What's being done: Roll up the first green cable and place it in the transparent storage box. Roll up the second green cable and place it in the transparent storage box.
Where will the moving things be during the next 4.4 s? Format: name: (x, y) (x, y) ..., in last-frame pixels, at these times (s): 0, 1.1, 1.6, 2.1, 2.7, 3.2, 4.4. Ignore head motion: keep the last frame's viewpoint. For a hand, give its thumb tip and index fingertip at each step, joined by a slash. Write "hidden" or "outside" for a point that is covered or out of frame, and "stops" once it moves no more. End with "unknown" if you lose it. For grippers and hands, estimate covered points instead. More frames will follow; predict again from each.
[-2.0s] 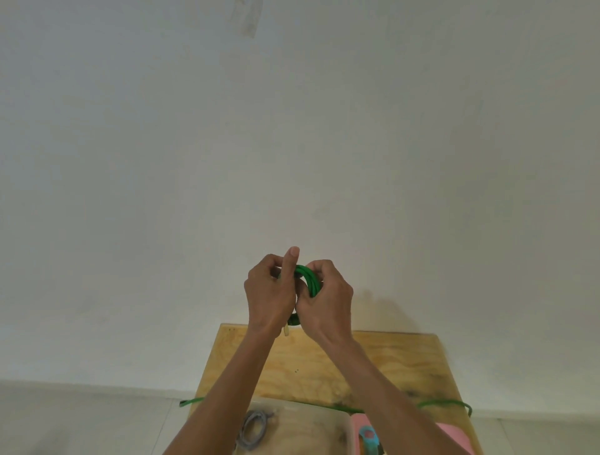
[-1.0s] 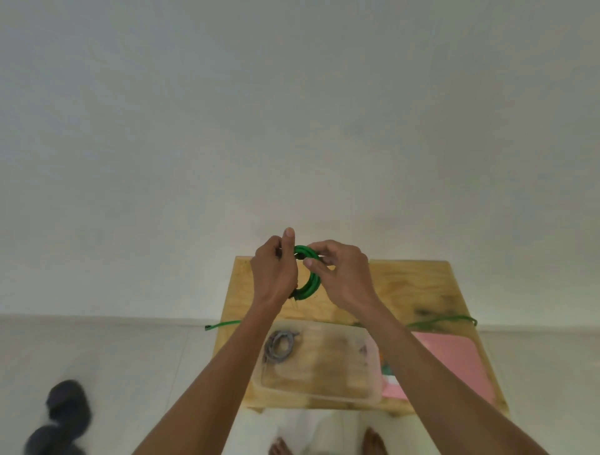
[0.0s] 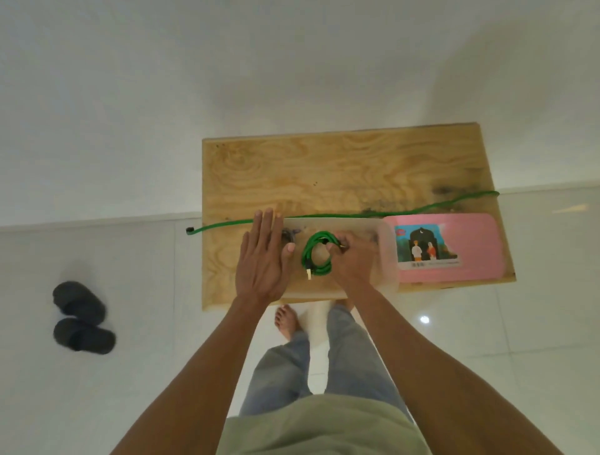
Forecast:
green cable: (321, 253) (317, 241) stops
green cable: (345, 215) (345, 215) (353, 209) (345, 158) outside outside hidden
left hand: (289, 241)/(277, 215) (272, 200)/(271, 200) (300, 217)/(290, 216) (303, 164)/(299, 162) (247, 115)/(248, 125) outside/(261, 7) unknown
right hand: (329, 246)/(333, 242) (374, 193)/(370, 188) (375, 214)/(369, 211) (347, 174)/(342, 163) outside (312, 102)/(317, 47) unknown

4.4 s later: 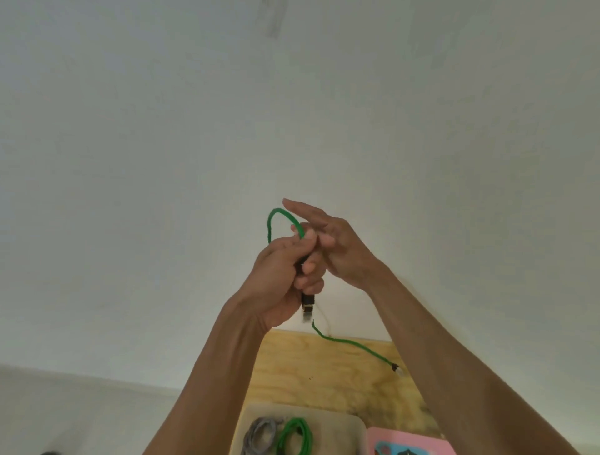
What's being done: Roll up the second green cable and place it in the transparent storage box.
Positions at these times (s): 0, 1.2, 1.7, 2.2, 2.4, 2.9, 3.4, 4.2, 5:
green cable: (292, 225) (299, 255) (296, 272) (331, 270) (323, 250) (310, 238) (348, 262) (311, 238) (348, 282)
left hand: (314, 233)/(336, 245) (290, 200)/(307, 192) (293, 229)/(307, 232) (338, 239)/(356, 265) (331, 220)/(343, 236) (322, 222)/(330, 234) (361, 232)/(376, 256) (315, 208)/(331, 219) (362, 255)/(370, 286)
right hand: (295, 233)/(285, 212) (305, 266)/(299, 262) (306, 281)/(299, 275) (328, 254)/(324, 254) (325, 282)/(317, 286) (328, 275)/(323, 263) (345, 245)/(339, 254) (338, 273)/(330, 266) (349, 243)/(351, 235)

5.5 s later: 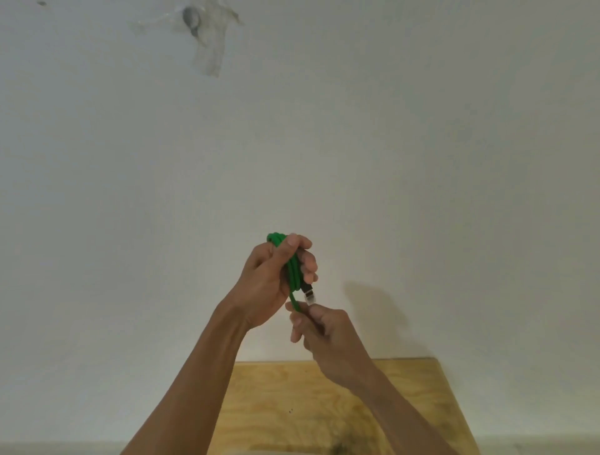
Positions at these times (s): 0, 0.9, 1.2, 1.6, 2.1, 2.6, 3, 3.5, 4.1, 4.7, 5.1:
green cable: (292, 267) (293, 320) (300, 324) (304, 311) (288, 305) (288, 309) (291, 311) (300, 315) (297, 324) (299, 343) (287, 348)
left hand: (296, 237)/(312, 251) (306, 267)/(302, 319) (305, 260)/(305, 313) (289, 265)/(310, 291) (274, 267)/(289, 290) (280, 275)/(291, 292) (281, 280)/(291, 290) (283, 286)/(290, 297) (284, 298)/(289, 304) (289, 317)/(294, 322) (275, 313)/(284, 325)
right hand: (296, 311)/(287, 327) (298, 295)/(301, 294) (297, 287)/(294, 282) (300, 278)/(299, 277) (300, 292)/(296, 284) (287, 308)/(288, 297) (281, 304)/(288, 289) (295, 299)/(296, 286) (299, 310)/(299, 295) (299, 329)/(299, 313) (287, 328)/(284, 312)

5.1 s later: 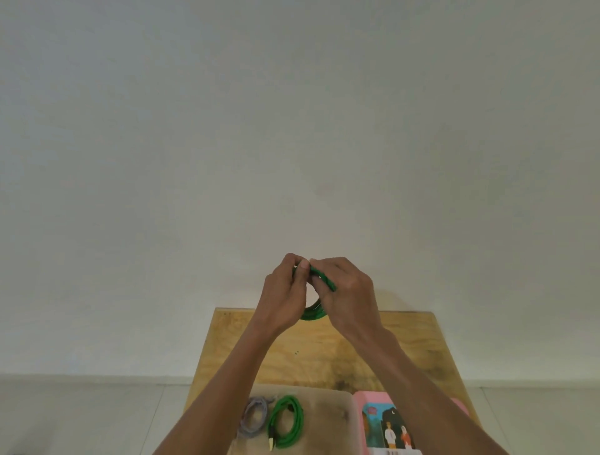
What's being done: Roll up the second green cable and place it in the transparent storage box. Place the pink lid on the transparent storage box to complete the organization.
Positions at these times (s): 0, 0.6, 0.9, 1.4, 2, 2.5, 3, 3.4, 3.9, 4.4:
green cable: (314, 294) (295, 324) (306, 345) (324, 391) (322, 430) (319, 424) (321, 431) stops
pink lid with picture sticker: (412, 429) (412, 429) (412, 429) (412, 429) (412, 429) (412, 429) (412, 429) (412, 429) (440, 428) (451, 415)
left hand: (303, 260)/(310, 271) (288, 290)/(297, 302) (299, 307)/(311, 316) (276, 361)/(271, 348) (271, 424)/(255, 386) (270, 425)/(255, 389) (274, 410)/(259, 377) (339, 369)/(321, 341) (409, 431)/(385, 407) (427, 429)/(379, 392)
right hand: (314, 274)/(312, 259) (292, 306)/(292, 291) (305, 326)/(306, 316) (329, 374)/(334, 360) (333, 416)/(335, 417) (334, 421)/(334, 421) (341, 403)/(348, 385) (387, 384)/(391, 365) (460, 427)/(463, 406) (478, 429)/(477, 402)

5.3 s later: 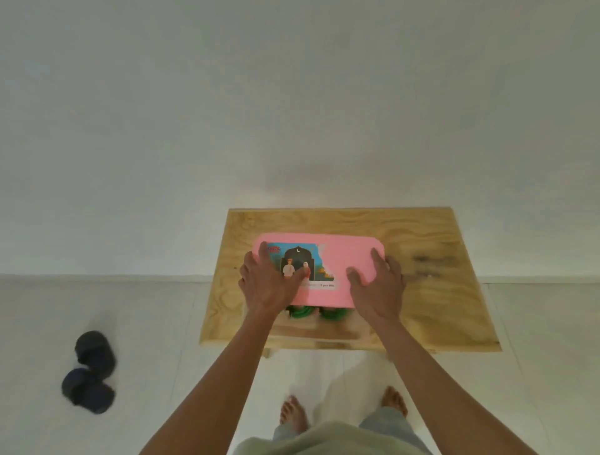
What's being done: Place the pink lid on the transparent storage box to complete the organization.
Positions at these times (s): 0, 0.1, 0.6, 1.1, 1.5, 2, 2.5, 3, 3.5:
pink lid with picture sticker: (319, 270) (307, 277) (302, 301) (305, 304) (303, 306) (306, 304) (304, 304) (301, 253) (305, 213)
transparent storage box: (317, 322) (317, 322) (317, 322) (317, 322) (317, 322) (306, 315) (305, 314) (302, 263) (306, 223)
left hand: (306, 268)/(263, 245) (298, 274)/(256, 250) (289, 307)/(255, 277) (291, 314)/(258, 281) (288, 318)/(257, 285) (288, 311)/(263, 276) (290, 311)/(267, 281) (288, 258)/(265, 236) (294, 218)/(274, 202)
right hand: (352, 270)/(375, 252) (342, 277)/(365, 257) (337, 306)/(357, 285) (342, 313)/(359, 290) (341, 316)/(359, 291) (338, 312)/(356, 288) (337, 310)/(355, 291) (333, 255)/(349, 241) (331, 215)/(344, 205)

